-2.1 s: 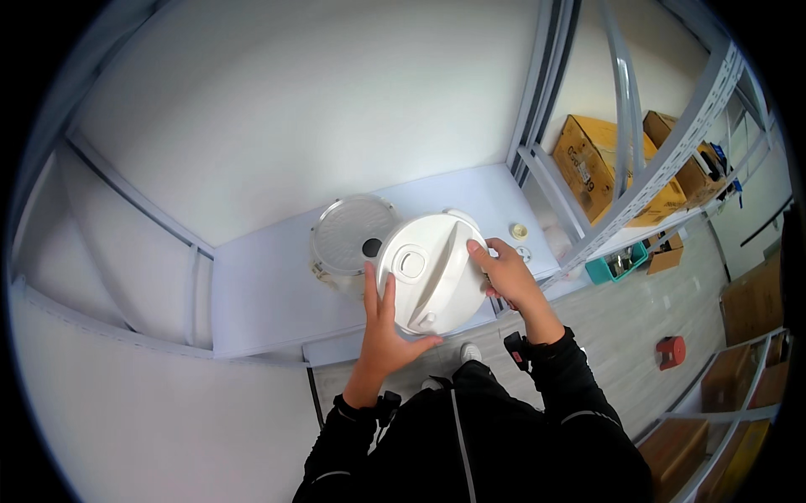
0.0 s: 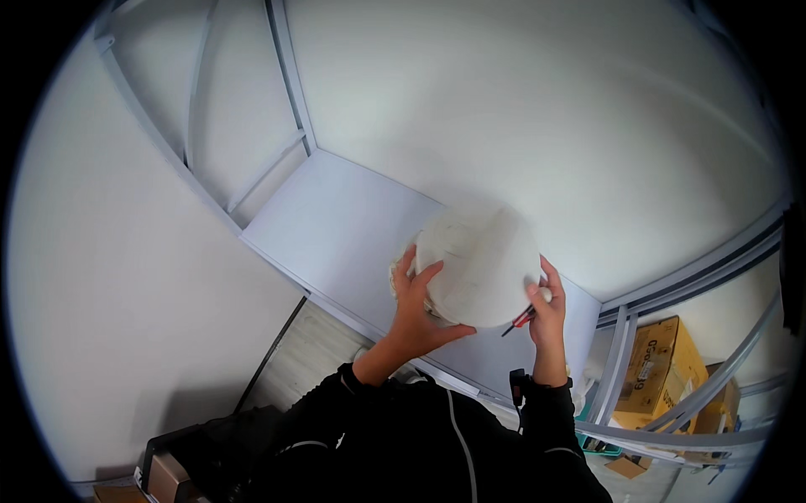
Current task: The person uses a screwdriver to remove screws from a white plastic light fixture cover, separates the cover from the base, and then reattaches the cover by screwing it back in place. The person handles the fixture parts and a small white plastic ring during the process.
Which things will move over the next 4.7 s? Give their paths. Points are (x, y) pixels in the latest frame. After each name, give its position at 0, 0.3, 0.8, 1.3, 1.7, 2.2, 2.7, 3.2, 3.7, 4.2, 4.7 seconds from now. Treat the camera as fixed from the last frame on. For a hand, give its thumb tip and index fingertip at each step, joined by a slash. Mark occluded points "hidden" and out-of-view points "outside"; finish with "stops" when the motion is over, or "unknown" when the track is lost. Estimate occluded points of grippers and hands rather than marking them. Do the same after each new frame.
round white plastic cover: (479, 267) (472, 259) (442, 319) (449, 271) (454, 267) (451, 266) (445, 263) (441, 264) (480, 261) (533, 311) (531, 336)
stars-and-stripes screwdriver: (526, 316) (524, 316) (521, 325) (513, 334) (514, 315) (516, 296) (514, 285) (506, 274) (550, 306) (590, 384) (549, 409)
left hand: (470, 329)/(437, 257) (417, 298)/(383, 250) (401, 280)/(402, 254) (402, 261)/(380, 234) (430, 291)/(396, 251) (426, 291)/(392, 252) (415, 289)/(376, 250) (414, 290)/(376, 249) (440, 290)/(403, 230) (509, 326)/(517, 304) (498, 348)/(509, 337)
right hand: (527, 283)/(538, 254) (522, 296)/(540, 244) (500, 333)/(496, 278) (501, 303)/(514, 267) (511, 272)/(511, 256) (502, 267)/(509, 248) (494, 266)/(501, 252) (488, 265)/(496, 249) (520, 294)/(549, 261) (542, 376)/(543, 360) (510, 389)/(512, 369)

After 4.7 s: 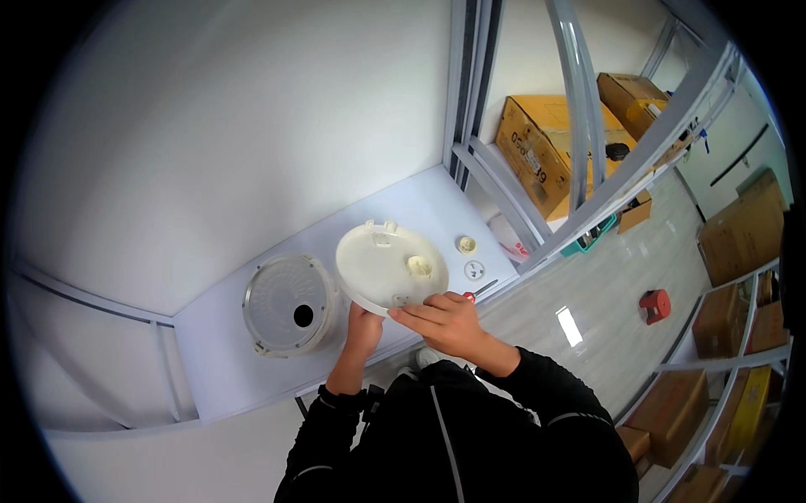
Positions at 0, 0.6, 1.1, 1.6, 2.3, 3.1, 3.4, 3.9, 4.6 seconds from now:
round white plastic cover: (392, 268) (399, 285) (409, 276) stops
stars-and-stripes screwdriver: (469, 298) (459, 316) (490, 309) (526, 301) (558, 287) (556, 283) (558, 287) (518, 287) (462, 325)
left hand: (387, 301)/(387, 283) (391, 326)/(395, 307) (400, 319)/(397, 311) (462, 300)/(459, 292) (467, 275)/(460, 272) (463, 269)/(460, 271) (473, 260)/(473, 258) (480, 291)/(485, 285) (420, 329)/(423, 319)
right hand: (421, 320)/(395, 311) (416, 331)/(395, 322) (421, 330)/(408, 319) (501, 310)/(506, 310) (540, 295)/(547, 291) (539, 289)/(545, 286) (540, 288)/(547, 285) (494, 294)/(493, 281) (434, 328)/(433, 319)

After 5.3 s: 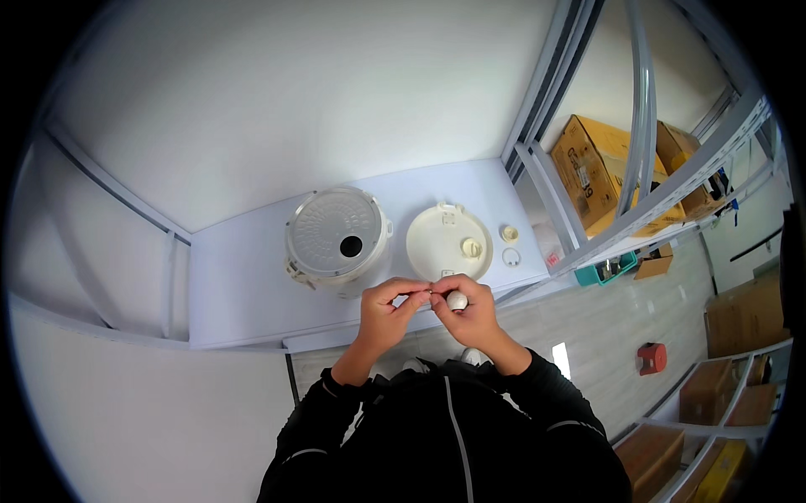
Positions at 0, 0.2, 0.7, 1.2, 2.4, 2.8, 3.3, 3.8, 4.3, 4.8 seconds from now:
stars-and-stripes screwdriver: (457, 301) (455, 303) (512, 296) (509, 301) (493, 272) (493, 263) (485, 255) (473, 256) (471, 259) (481, 262)
small metal screw: (429, 290) (420, 285) (437, 295) (434, 304) (422, 289) (441, 281) (441, 272) hidden hidden hidden
left hand: (423, 293)/(424, 284) (415, 287)/(417, 279) (425, 302)/(430, 296) (426, 307)/(430, 298) (415, 292)/(418, 284) (436, 276)/(438, 270) (434, 276)/(436, 270) (435, 272)/(436, 268) (438, 269)/(439, 265) (445, 270)/(447, 266)
right hand: (430, 298)/(433, 289) (434, 299)/(431, 284) (551, 286)/(553, 268) (548, 285)/(548, 272) (508, 264)/(540, 234) (494, 259)/(517, 229) (475, 261)/(491, 233) (465, 265)/(475, 239) (464, 271)/(475, 238) (478, 267)/(495, 237)

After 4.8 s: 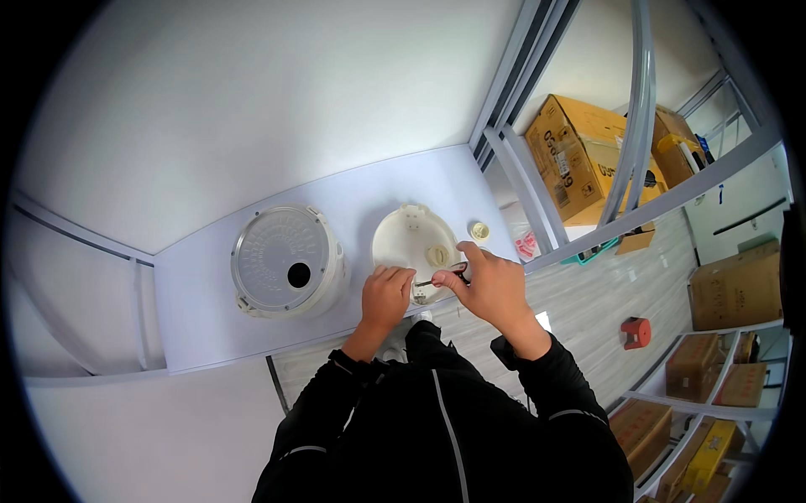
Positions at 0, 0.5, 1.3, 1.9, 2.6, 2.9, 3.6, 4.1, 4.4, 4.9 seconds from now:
stars-and-stripes screwdriver: (446, 275) (443, 279) (442, 280) (438, 277) (436, 274) (432, 278) (428, 275) (457, 286) (470, 251) (457, 284)
left hand: (409, 278)/(412, 274) (408, 278)/(410, 274) (401, 275)/(404, 272) (400, 274)/(402, 271) (402, 272)/(405, 270) (400, 272)/(403, 269) (396, 272)/(397, 267) (396, 272)/(394, 266) (399, 278)/(395, 273) (397, 287)/(391, 282)
right hand: (443, 281)/(461, 246) (447, 277)/(462, 252) (438, 280)/(455, 254) (437, 277)/(452, 251) (435, 261)/(450, 246) (431, 284)/(449, 268) (429, 282)/(432, 262) (462, 296)/(480, 296) (499, 235)/(512, 233) (473, 275)/(493, 262)

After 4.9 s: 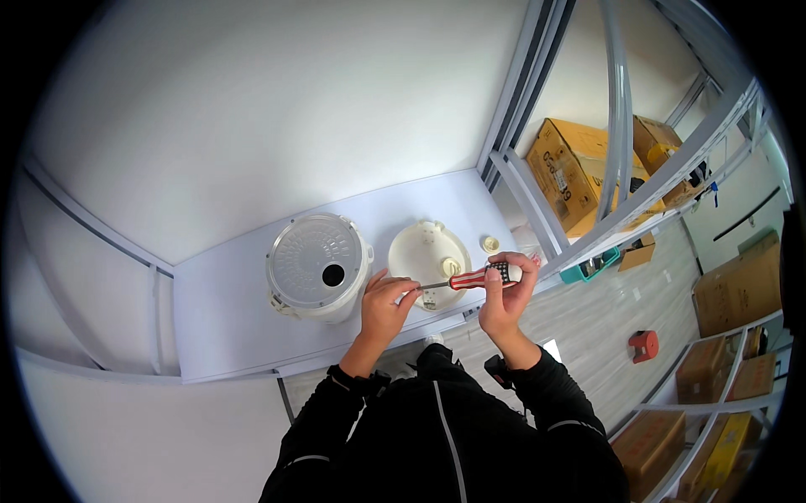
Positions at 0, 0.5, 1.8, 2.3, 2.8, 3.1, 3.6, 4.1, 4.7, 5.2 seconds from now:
stars-and-stripes screwdriver: (476, 279) (466, 284) (449, 280) (454, 279) stops
left hand: (419, 292)/(414, 287) (422, 304)/(422, 293) (434, 312)/(431, 285) (436, 311)/(432, 289) (445, 313)/(436, 290) (445, 313)/(439, 287) (445, 312)/(437, 290) (446, 310)/(438, 285) stops
right hand: (490, 271)/(506, 258) (473, 289)/(480, 251) (445, 289)/(451, 261) (442, 284)/(461, 260) (449, 277)/(469, 255) (447, 278)/(463, 254) (451, 283)/(464, 261) (455, 280)/(468, 268) stops

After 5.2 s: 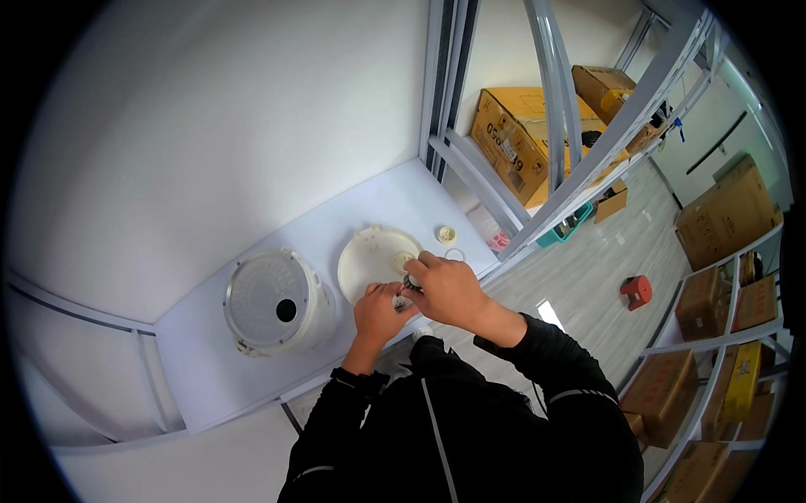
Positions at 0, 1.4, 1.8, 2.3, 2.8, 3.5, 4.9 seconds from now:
stars-and-stripes screwdriver: (409, 284) (499, 262) (526, 252) (553, 246) (561, 240) (562, 239) (548, 278)
left hand: (415, 309)/(401, 287) (416, 299)/(396, 278) (450, 280)/(446, 267) (444, 266)/(441, 266) (444, 256)/(441, 258) (443, 268)/(440, 269) (452, 255)/(448, 256)
right hand: (409, 292)/(416, 273) (500, 267)/(512, 249) (532, 263)/(543, 241) (561, 259)/(567, 240) (571, 253)/(577, 233) (568, 255)/(573, 235) (551, 301)/(566, 280)

